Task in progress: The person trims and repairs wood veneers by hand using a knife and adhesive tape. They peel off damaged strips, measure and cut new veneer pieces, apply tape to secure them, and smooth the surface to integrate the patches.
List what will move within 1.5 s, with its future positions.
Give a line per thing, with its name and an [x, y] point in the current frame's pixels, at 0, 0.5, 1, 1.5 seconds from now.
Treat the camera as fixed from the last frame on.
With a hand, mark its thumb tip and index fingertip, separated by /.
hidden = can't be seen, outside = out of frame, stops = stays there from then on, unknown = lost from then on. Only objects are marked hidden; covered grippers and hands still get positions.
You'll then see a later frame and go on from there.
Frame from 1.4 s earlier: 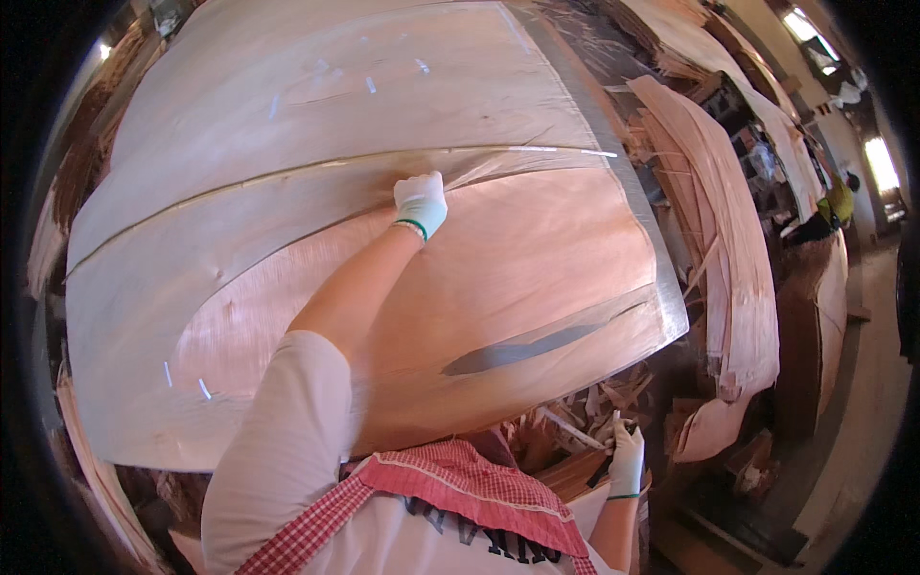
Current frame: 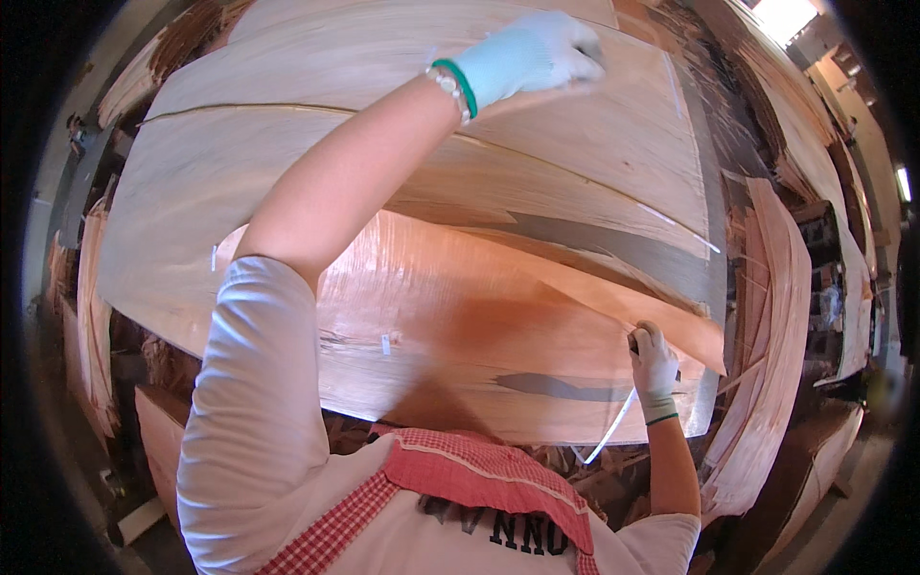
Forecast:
wide orange veneer sheet: [496, 287] [469, 302] [441, 304] [439, 310]
thin pale veneer strip: [553, 137] [429, 166] [347, 146] [365, 191]
small dark knife: [634, 344] [636, 376] [639, 383] [641, 382]
left hand: [594, 73]/[586, 67] [386, 138]/[378, 125] [297, 220]/[292, 194] [329, 248]/[326, 239]
right hand: [633, 341]/[638, 336] [637, 373]/[641, 369] stops

